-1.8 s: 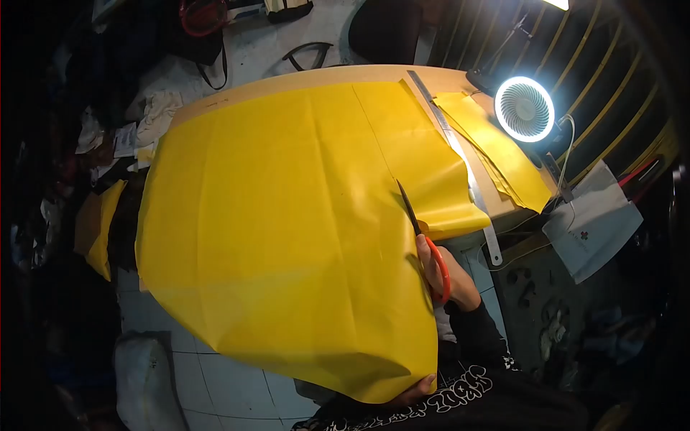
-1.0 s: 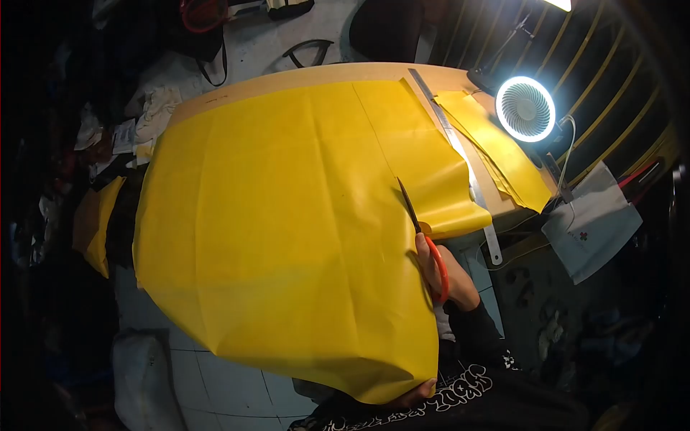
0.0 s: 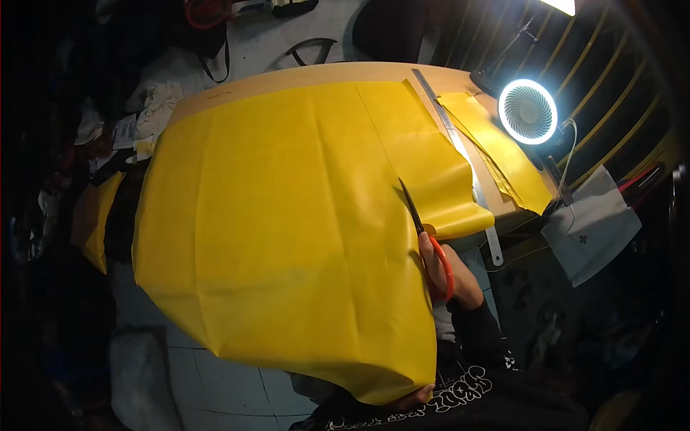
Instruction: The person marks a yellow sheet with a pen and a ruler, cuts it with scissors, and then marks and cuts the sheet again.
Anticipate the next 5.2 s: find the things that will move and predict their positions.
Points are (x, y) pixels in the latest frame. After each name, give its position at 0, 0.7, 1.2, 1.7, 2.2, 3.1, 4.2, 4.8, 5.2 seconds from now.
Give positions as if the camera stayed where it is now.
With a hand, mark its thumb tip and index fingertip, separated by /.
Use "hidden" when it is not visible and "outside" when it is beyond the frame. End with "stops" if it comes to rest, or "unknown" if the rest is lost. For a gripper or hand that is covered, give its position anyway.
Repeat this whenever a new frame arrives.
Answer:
large yellow sheet: (302, 221) (300, 222) (300, 224) (301, 227) (301, 229) (313, 223) (322, 221) (342, 216) (349, 215)
left hand: (435, 387)/(436, 373) (435, 392)/(435, 376) (429, 387)/(429, 370) (426, 387)/(426, 368) (419, 392)/(418, 372) (418, 395)/(418, 373) (373, 171)/(359, 142) (385, 188)/(368, 150) (386, 188)/(368, 149)

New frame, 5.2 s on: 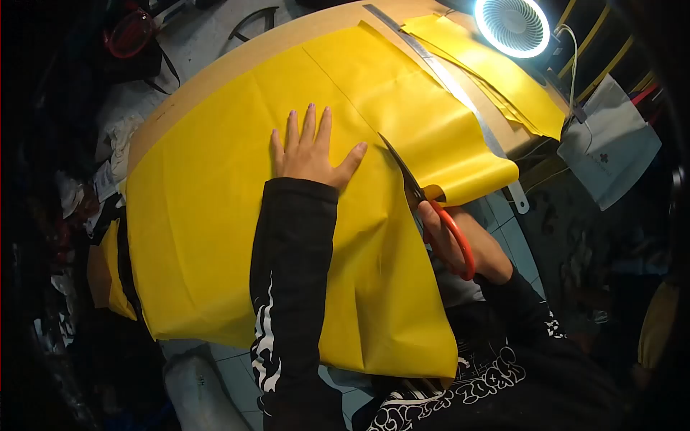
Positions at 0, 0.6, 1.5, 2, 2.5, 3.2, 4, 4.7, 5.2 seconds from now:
large yellow sheet: (323, 194) (306, 185) (309, 188) (312, 191) (310, 193) (313, 195) stops
left hand: (359, 149)/(323, 109) (410, 188)/(369, 177) (400, 204)/(399, 191) (403, 204)/(402, 194) (403, 210)/(403, 194) (408, 212)/(407, 200) (410, 215)/(408, 207) (407, 227)/(411, 199) (408, 223)/(404, 192)

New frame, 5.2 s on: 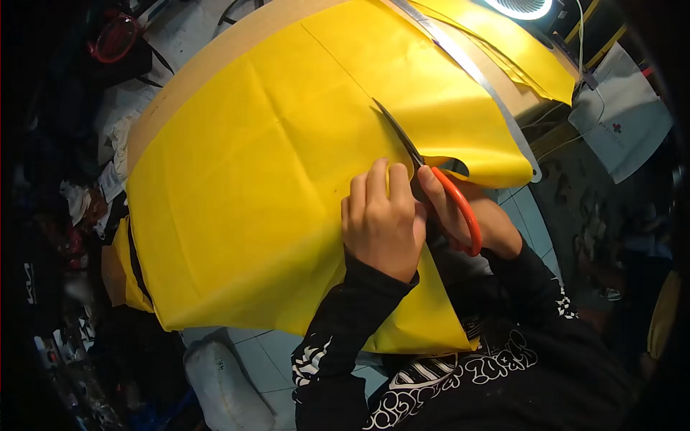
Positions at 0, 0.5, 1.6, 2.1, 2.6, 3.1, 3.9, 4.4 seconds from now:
left hand: (406, 199)/(398, 166) (409, 174)/(405, 165) (412, 185)/(412, 181) (411, 195)/(415, 189) (413, 194)/(415, 183) (417, 195)/(415, 194) (419, 206)/(416, 201) (419, 210)/(416, 204)

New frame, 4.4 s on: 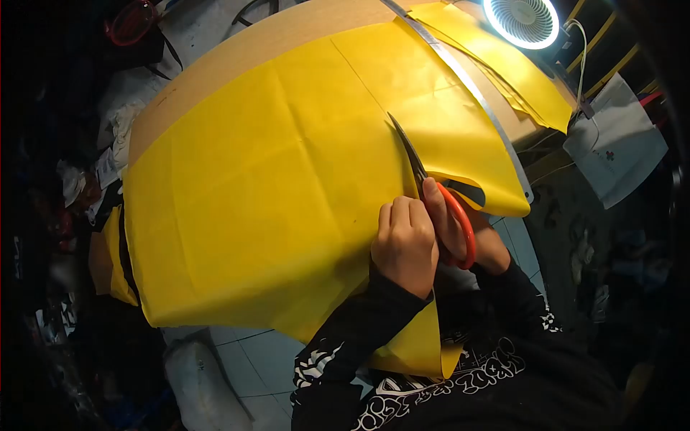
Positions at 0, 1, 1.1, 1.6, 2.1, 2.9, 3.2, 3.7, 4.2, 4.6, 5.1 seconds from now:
large yellow sheet: (310, 191) (312, 192) (312, 192) (313, 194) (313, 195) (349, 181) (347, 187) (318, 192) (322, 188) (326, 188) (329, 187)
left hand: (420, 222)/(419, 216) (423, 229)/(420, 226) (423, 230)/(420, 226) (424, 238)/(421, 232) (428, 240)/(423, 236) (346, 135)/(311, 105) (343, 140)/(308, 115) (421, 258)/(393, 251) (433, 216)/(397, 216) (413, 196)/(394, 193) (406, 216)/(406, 204)
right hand: (424, 183)/(426, 213) (428, 181)/(428, 213) (427, 181)/(428, 215) (424, 184)/(432, 211) (429, 183)/(435, 210) (429, 186)/(435, 211) (439, 175)/(432, 207) (430, 177)/(435, 220) (425, 196)/(424, 207) (428, 197)/(421, 195) (423, 203)/(417, 187)

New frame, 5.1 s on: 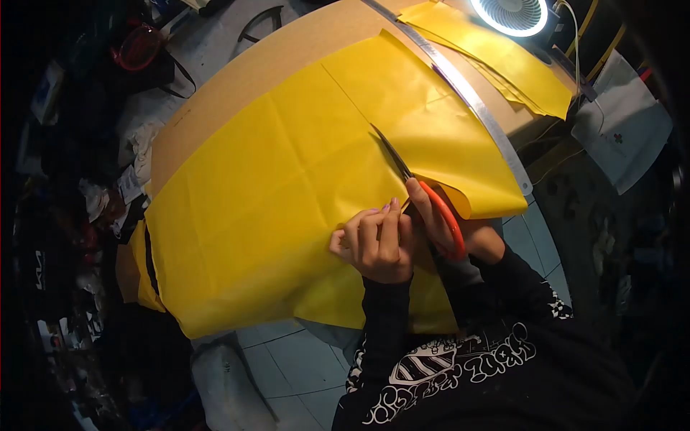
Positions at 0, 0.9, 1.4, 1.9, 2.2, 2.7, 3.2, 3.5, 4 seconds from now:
large yellow sheet: (326, 194) (322, 198) (323, 199) (322, 200) (323, 201) (323, 199) (321, 202) (322, 202) (357, 204)
left hand: (398, 215)/(396, 204) (401, 218)/(400, 211) (404, 221)/(403, 219) (406, 225)/(406, 219) (404, 229)/(404, 221) (406, 228)/(407, 223) (406, 236)/(407, 230) (407, 237)/(408, 232) (343, 171)/(323, 158)
right hand: (413, 202)/(408, 188) (412, 183)/(422, 211) (410, 181)/(424, 215) (410, 180)/(424, 214) (411, 182)/(422, 207) (412, 178)/(420, 216) (412, 180)/(423, 208) (414, 184)/(422, 208) (415, 182)/(416, 209)

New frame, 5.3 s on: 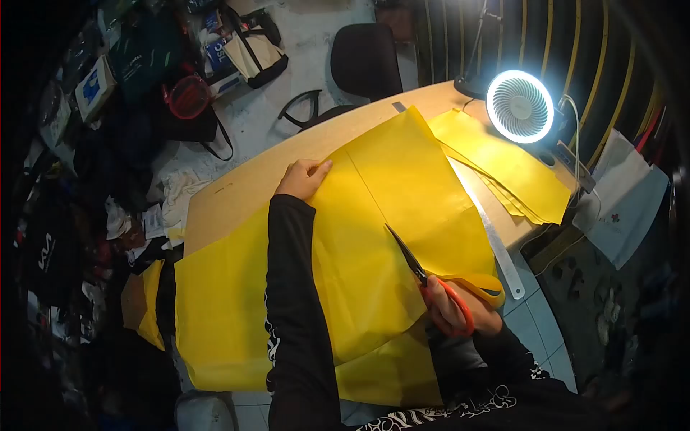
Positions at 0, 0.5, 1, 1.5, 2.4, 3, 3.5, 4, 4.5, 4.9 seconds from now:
large yellow sheet: (350, 269) (345, 257) (332, 247) (321, 239) (313, 239) (309, 237) (306, 233) stops
red-handled scissors: (428, 281) (422, 277) (412, 264) (394, 253) (387, 249) (385, 245) (381, 240) (381, 239) (379, 233) (377, 229)
left hand: (330, 164)/(322, 170) (316, 135)/(313, 154) (291, 123)/(292, 150) (262, 118)/(266, 146) (237, 116)/(247, 142) (238, 115)/(251, 137) (237, 114)/(252, 134) (237, 116)/(256, 123) (244, 116)/(259, 131) (245, 114)/(259, 131)
right hand: (430, 278)/(433, 306) (421, 279)/(431, 302) (416, 280)/(415, 288) (404, 288)/(384, 249) (387, 272)/(378, 256) (387, 271)/(375, 248) (382, 263)/(372, 252) (381, 243)/(386, 263) (382, 250)/(396, 256) (380, 247)/(397, 254)

